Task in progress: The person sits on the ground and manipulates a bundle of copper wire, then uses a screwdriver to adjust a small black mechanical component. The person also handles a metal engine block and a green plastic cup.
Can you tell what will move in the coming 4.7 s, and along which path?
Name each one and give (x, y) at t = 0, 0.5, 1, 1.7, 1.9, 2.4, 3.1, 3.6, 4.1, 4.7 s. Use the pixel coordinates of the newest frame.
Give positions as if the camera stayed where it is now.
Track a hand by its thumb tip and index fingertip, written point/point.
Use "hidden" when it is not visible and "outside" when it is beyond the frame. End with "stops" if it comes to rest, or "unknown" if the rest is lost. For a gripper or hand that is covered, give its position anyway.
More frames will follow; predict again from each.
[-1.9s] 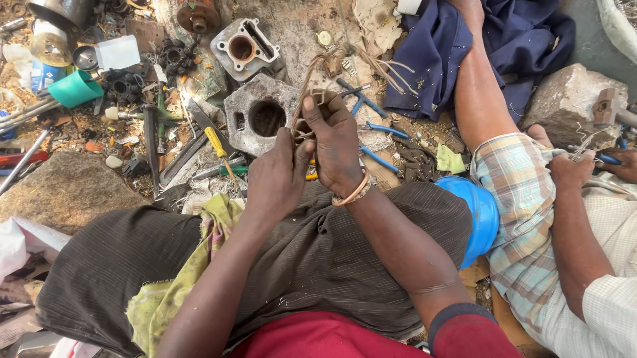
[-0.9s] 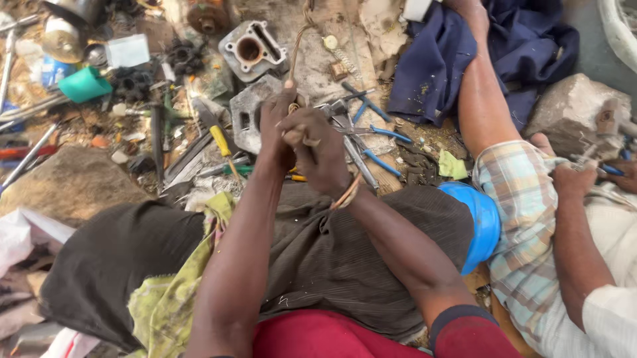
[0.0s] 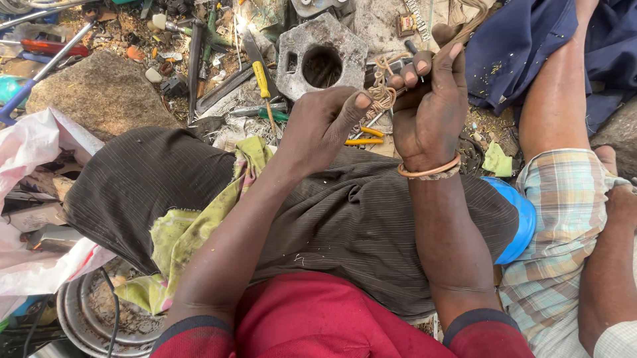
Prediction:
copper wire bundle: (386, 87) (393, 108) (420, 125) (359, 93) (378, 104) (383, 98) (351, 115) stops
small tangle of wire: hidden hidden hidden (337, 95) (324, 87) (322, 59) (307, 107) hidden hidden hidden
left hand: (376, 105)/(356, 111) (359, 91)/(390, 118) (405, 137)/(410, 136) (341, 120)/(324, 94) (332, 114)/(314, 74) (326, 94)/(308, 50) (311, 111)/(304, 88) outside/(154, 2) unknown
right hand: (458, 49)/(440, 28) (481, 53)/(464, 34) (563, 70)/(530, 55) (391, 73)/(393, 82) (385, 57)/(380, 69) (401, 101)/(390, 75) (397, 69)/(396, 58) (367, 82)/(367, 70) (351, 82)/(349, 73) (394, 59)/(400, 50)

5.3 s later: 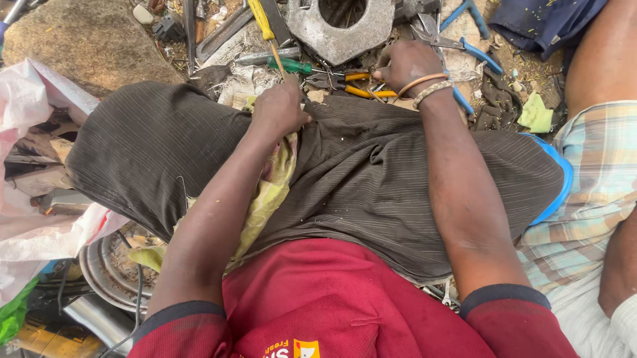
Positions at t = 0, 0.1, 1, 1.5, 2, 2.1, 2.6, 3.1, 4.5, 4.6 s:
copper wire bundle: (376, 80) (379, 75) outside outside outside outside outside outside outside outside
yellow-handled screwdriver: (267, 32) (263, 23) outside stops
left hand: (303, 112)/(292, 93) (290, 99)/(286, 82) (335, 85)/(330, 85) outside unknown
right hand: (374, 74)/(383, 66) (377, 77)/(386, 62) outside outside outside outside (416, 28)/outside outside outside outside

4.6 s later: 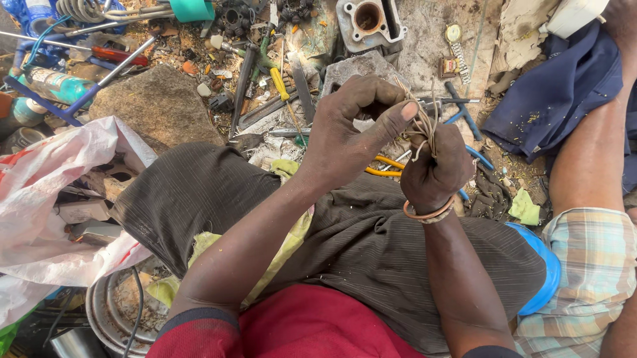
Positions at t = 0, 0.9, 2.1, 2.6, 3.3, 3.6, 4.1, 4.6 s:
copper wire bundle: (423, 124) (431, 130) (416, 141) (417, 140) (408, 142) (407, 134) (414, 130) (424, 115)
left hand: (407, 115)/(400, 109) (410, 111)/(413, 99) (409, 124)/(396, 125) (408, 138)/(389, 142) (395, 144)/(377, 129) (384, 131)/(372, 131) (369, 129)/(332, 65) (334, 148)/(329, 120)
right hand: (426, 133)/(426, 122) (425, 136)/(431, 129) (422, 146)/(423, 137) (424, 138)/(427, 129) (396, 148)/(412, 134) (396, 137)/(410, 130) (417, 126)/(403, 120) (396, 126)/(415, 96)

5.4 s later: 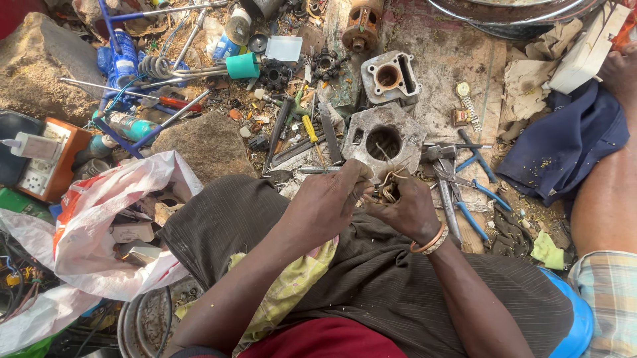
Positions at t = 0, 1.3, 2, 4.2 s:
left hand: (354, 193)/(357, 174) outside (338, 133)/(333, 125) (303, 140)/(302, 135)
right hand: (366, 199)/(383, 176) (378, 188)/(380, 166) (494, 132)/(504, 125) (542, 150)/(533, 154)

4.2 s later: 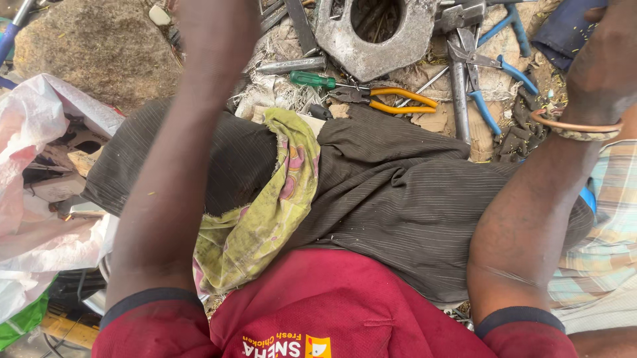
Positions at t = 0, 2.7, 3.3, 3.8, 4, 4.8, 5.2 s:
small black mechanical component: hidden hidden (400, 47) (349, 37) (319, 19) outside outside
right hand: (626, 10)/(604, 15) outside (384, 97)/(417, 4) (334, 77)/(364, 17) (316, 89)/(342, 31) (493, 67)/(502, 57) (377, 52)/(381, 42)

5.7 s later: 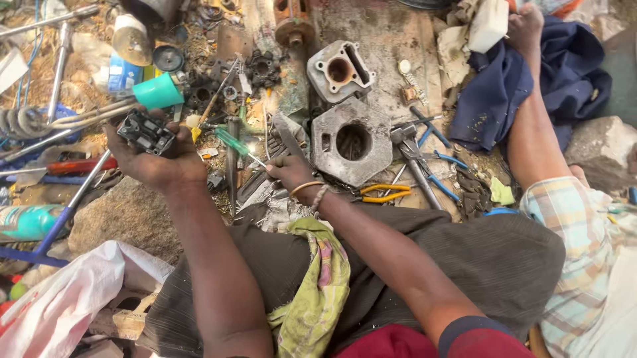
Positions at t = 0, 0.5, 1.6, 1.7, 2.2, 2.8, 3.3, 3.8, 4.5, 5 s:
green-handled screwdriver: (245, 151) (412, 203) (551, 285) outside outside (403, 176) (415, 170) (394, 188) (386, 188) (359, 199)
small black mechanical component: (147, 132) (236, 132) (309, 183) (312, 188) (309, 186) (323, 174) (315, 153) (314, 148) (312, 146) (293, 155)
left hand: (101, 131)/(132, 110) (203, 119)/(233, 116) (301, 145)/(319, 162) (305, 147)/(324, 165) (296, 152)/(317, 168) (313, 150)/(327, 159) (294, 134)/(317, 136) (289, 132)/(315, 132) (297, 132)/(315, 132) (273, 143)/(292, 142)
right hand: (261, 165)/(260, 166) (423, 205)/(392, 180) (561, 318)/(582, 298) outside outside (415, 186)/(411, 172) (418, 176)/(417, 163) (399, 197)/(402, 181) (390, 197)/(392, 184) (362, 204)/(355, 193)

